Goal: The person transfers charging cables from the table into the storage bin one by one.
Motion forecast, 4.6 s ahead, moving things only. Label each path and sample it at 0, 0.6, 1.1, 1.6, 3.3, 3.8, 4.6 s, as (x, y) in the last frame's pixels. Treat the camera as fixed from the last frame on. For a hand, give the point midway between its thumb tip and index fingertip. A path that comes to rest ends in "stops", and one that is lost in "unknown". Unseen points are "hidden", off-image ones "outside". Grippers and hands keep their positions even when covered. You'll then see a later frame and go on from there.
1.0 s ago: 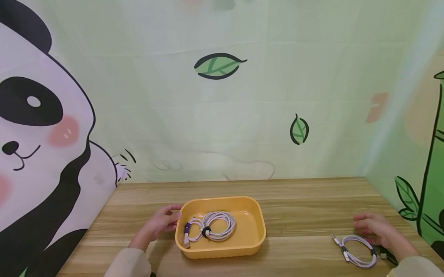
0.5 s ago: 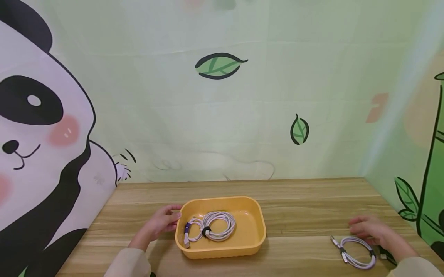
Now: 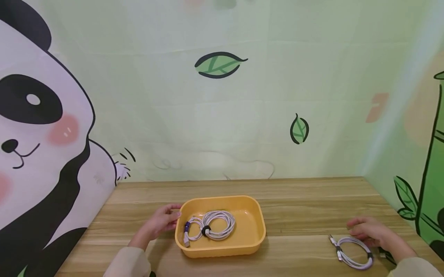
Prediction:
small coiled white cable with two dark ties: (354, 252) (351, 254) (351, 255) (348, 253) (338, 242) (330, 234) (319, 224)
right hand: (336, 223) (336, 229) (335, 230) (335, 233) (330, 226) (324, 220) (314, 212)

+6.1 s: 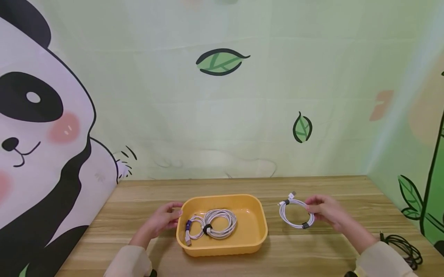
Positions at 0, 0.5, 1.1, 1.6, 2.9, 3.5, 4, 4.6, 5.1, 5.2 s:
small coiled white cable with two dark ties: (296, 213) (285, 211) (275, 211) (268, 210) (251, 210) (249, 211) (250, 212) stops
right hand: (294, 201) (284, 199) (275, 197) (268, 197) (254, 197) (251, 198) stops

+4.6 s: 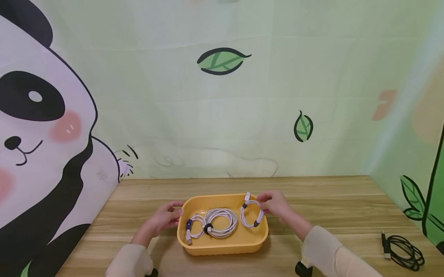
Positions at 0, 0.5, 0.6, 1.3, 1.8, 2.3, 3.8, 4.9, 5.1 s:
small coiled white cable with two dark ties: (252, 213) (249, 214) (249, 214) (247, 218) (247, 218) (249, 219) (248, 220) stops
right hand: (252, 198) (251, 199) (250, 199) (246, 201) (246, 202) (247, 205) (245, 214) (243, 220) (244, 222)

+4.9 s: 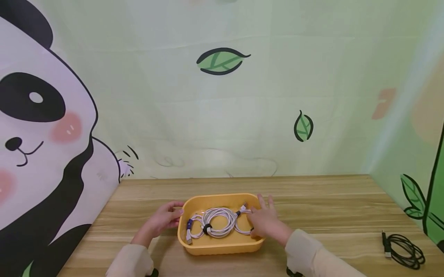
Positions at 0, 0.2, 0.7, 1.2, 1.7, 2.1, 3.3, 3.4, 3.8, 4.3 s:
right hand: (244, 220) (244, 221) (243, 219) (245, 209) (248, 200) (254, 194) (281, 186) (284, 186) (293, 187) (303, 187)

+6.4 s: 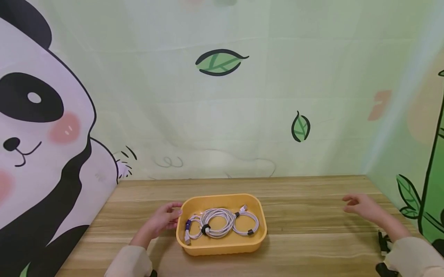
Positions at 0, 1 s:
right hand: (330, 199) (341, 205)

